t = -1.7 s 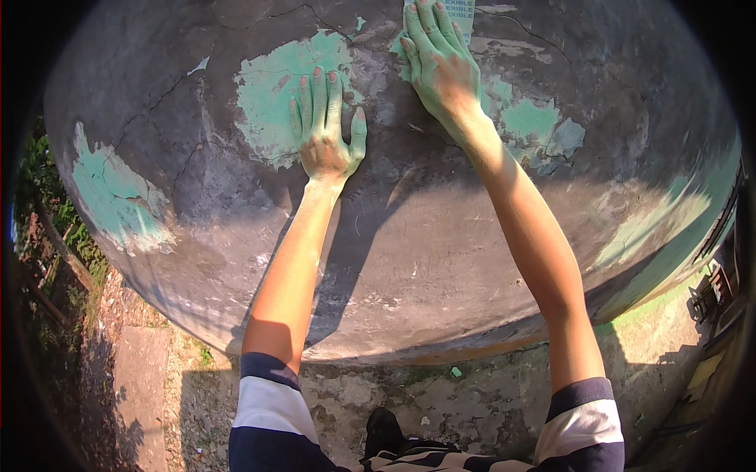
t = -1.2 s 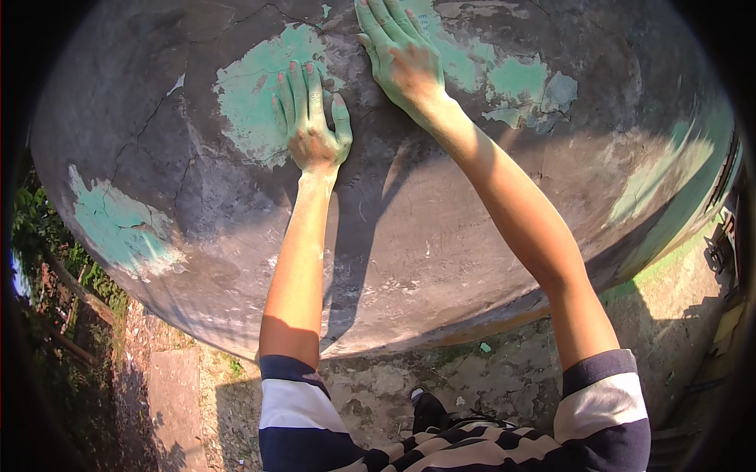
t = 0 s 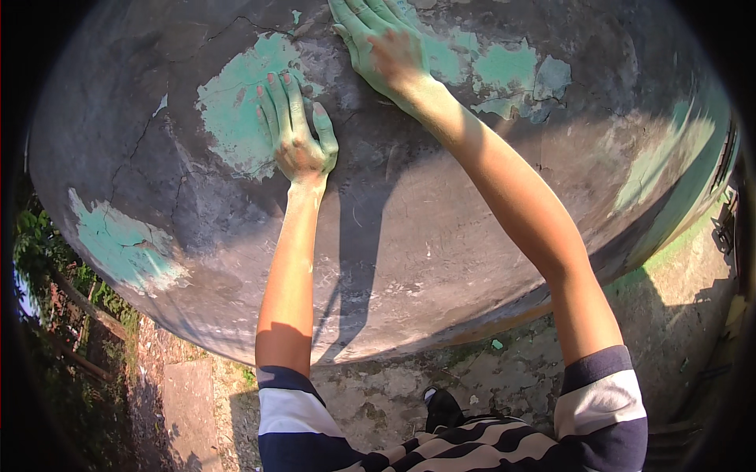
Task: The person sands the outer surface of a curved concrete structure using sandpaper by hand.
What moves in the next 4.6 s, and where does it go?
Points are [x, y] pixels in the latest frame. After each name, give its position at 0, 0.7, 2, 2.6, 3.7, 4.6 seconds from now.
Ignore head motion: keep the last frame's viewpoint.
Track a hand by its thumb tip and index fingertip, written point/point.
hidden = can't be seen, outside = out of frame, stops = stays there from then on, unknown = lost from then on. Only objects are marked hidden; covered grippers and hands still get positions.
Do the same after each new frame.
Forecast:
sandpaper sheet with blue print: [380, 7] [408, 71] [357, 9] [370, 43] [310, 56] [331, 62]
left hand: [318, 108]/[289, 76] [307, 110]/[282, 77] [325, 109]/[297, 77] [319, 113]/[296, 80] [325, 121]/[290, 88] [335, 89]/[345, 51]
right hand: [344, 30]/outside [410, 96]/[407, 60] [339, 53]/[331, 19] [355, 61]/[355, 29] [306, 80]/[295, 51] outside

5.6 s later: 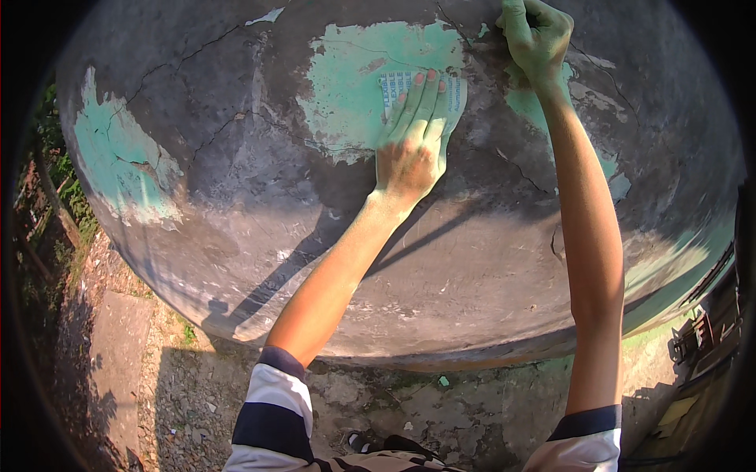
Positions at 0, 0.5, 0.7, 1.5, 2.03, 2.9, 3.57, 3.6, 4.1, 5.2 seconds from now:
sandpaper sheet with blue print: [423, 98] [416, 29] [434, 90] [415, 67] [437, 56] [394, 3] [403, 76] [388, 57] [344, 55] [317, 62]
left hand: [430, 124]/[439, 79] [447, 80]/[453, 37] [442, 110]/[457, 70] [434, 91]/[449, 49] [451, 85]/[464, 45] [447, 26]/outside [431, 102]/[419, 62] [424, 85]/[409, 45] [388, 77]/[365, 43] [366, 82]/[344, 48]
right hand: outside/[513, 16] outside/[523, 21] outside/[516, 18] outside/[517, 16] outside/[523, 20] outside/[464, 2] outside/[482, 4] outside/[482, 4] outside/[480, 1] outside/[474, 8]

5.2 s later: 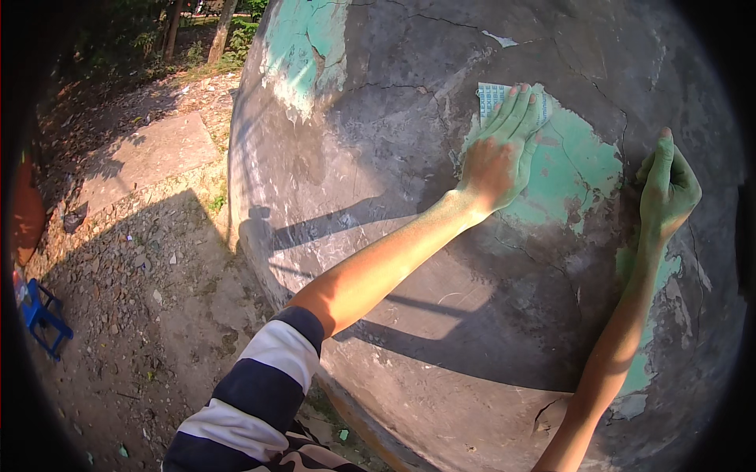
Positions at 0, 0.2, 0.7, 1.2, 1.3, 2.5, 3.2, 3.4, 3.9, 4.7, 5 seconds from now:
sandpaper sheet with blue print: [514, 107] [499, 193] [512, 145] [529, 102] [533, 121] [537, 167] [535, 121] [534, 164] [535, 156] [523, 192] [520, 139]
left hand: [533, 154]/[539, 115] [522, 202]/[526, 164] [531, 164]/[532, 128] [554, 148]/[554, 108] [552, 164]/[556, 124] [543, 191]/[555, 149] [543, 156]/[562, 115] [537, 197]/[555, 162] [533, 197]/[560, 148] [523, 223]/[550, 179] [525, 181]/[545, 139]

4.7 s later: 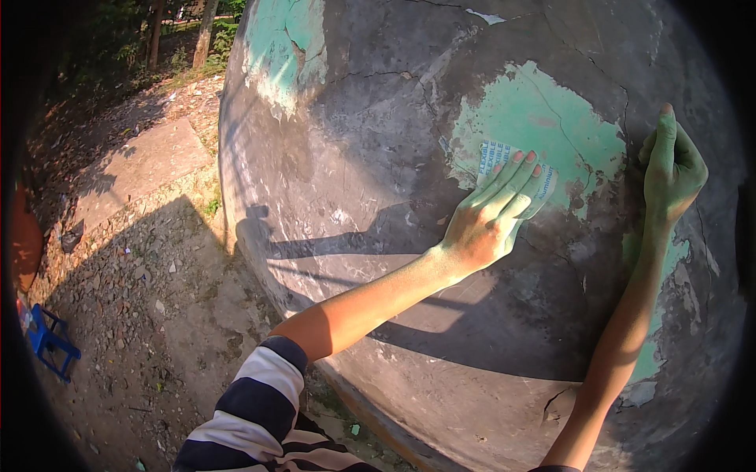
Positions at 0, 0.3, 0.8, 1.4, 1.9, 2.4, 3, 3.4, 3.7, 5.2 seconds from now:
sandpaper sheet with blue print: [515, 176] [508, 120] [476, 142] [472, 162] [487, 170] [509, 135] [545, 120] [584, 179] [583, 233] [647, 297]
left hand: [517, 208]/[543, 161] [516, 164]/[535, 118] [485, 168]/[494, 128] [463, 187]/[492, 150] [480, 196]/[511, 168] [503, 169]/[539, 133] [548, 178]/[576, 142] [578, 215]/[610, 185] [567, 255]/[619, 238] [619, 328]/[660, 318]
right hand: [664, 105]/[649, 140] [661, 104]/[646, 139] [663, 107]/[647, 143] [670, 119]/[654, 146] [679, 136]/[663, 144] [689, 132]/[665, 164] [729, 215]/[709, 238] unknown

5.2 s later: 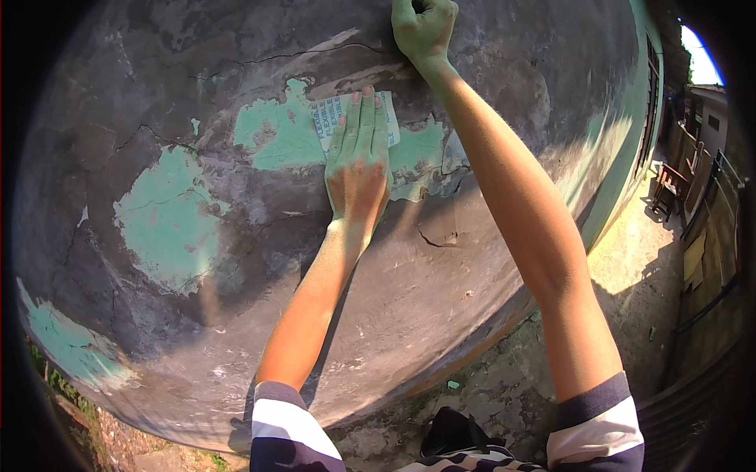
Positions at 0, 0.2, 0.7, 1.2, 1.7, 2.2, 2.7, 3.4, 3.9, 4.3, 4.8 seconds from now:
sandpaper sheet with blue print: [356, 120] [394, 183] [408, 176] [426, 173] [433, 180] [431, 150] [438, 169] [455, 143] [505, 163] [508, 180] [547, 172]
left hand: [376, 160]/[385, 109] [403, 200]/[412, 159] [418, 194]/[430, 156] [425, 190]/[444, 155] [436, 201]/[452, 166] [436, 177]/[452, 140] [449, 200]/[449, 152] [397, 213]/[392, 178] [389, 207]/[369, 177] [383, 201]/[359, 172] [466, 215]/[440, 189]
right hand: outside/[408, 5] outside/[407, 20] [495, 325]/[488, 338] [469, 318]/[464, 329] [477, 247]/[470, 256] [483, 277]/[476, 288] [457, 231]/[473, 186] [451, 175]/[450, 151] [489, 181]/[498, 157] [500, 195]/[509, 173] [539, 188]/[547, 171]

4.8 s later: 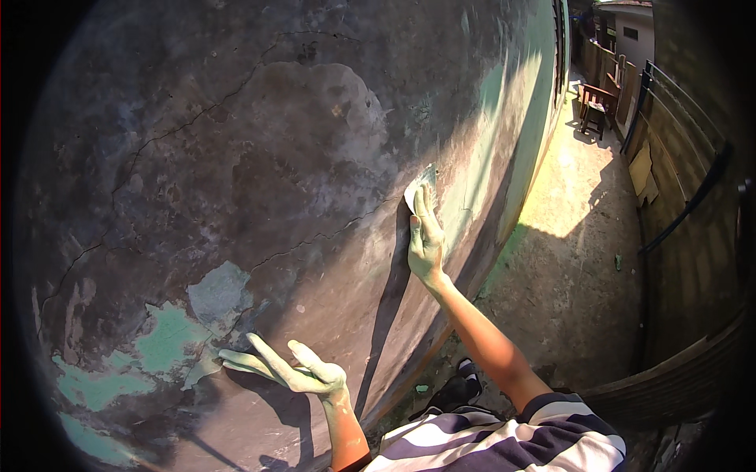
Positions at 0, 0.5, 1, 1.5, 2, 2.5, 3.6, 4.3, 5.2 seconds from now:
sandpaper sheet with blue print: [421, 190] [458, 177] [470, 163] [478, 151] [480, 156] [469, 192] [458, 229] [467, 217] [469, 205]
left hand: [290, 348]/[242, 336] [280, 342]/[241, 349] [295, 321]/[254, 339] [332, 311]/[292, 321] [344, 302]/[307, 309] unknown
right hand: [412, 217]/[419, 189] [449, 202]/[453, 184] [459, 190]/[461, 175] [469, 167]/[471, 156] [471, 174]/[471, 161] [462, 208]/[463, 195] [450, 249]/[452, 232] [461, 233]/[467, 213] [461, 216]/[468, 200]

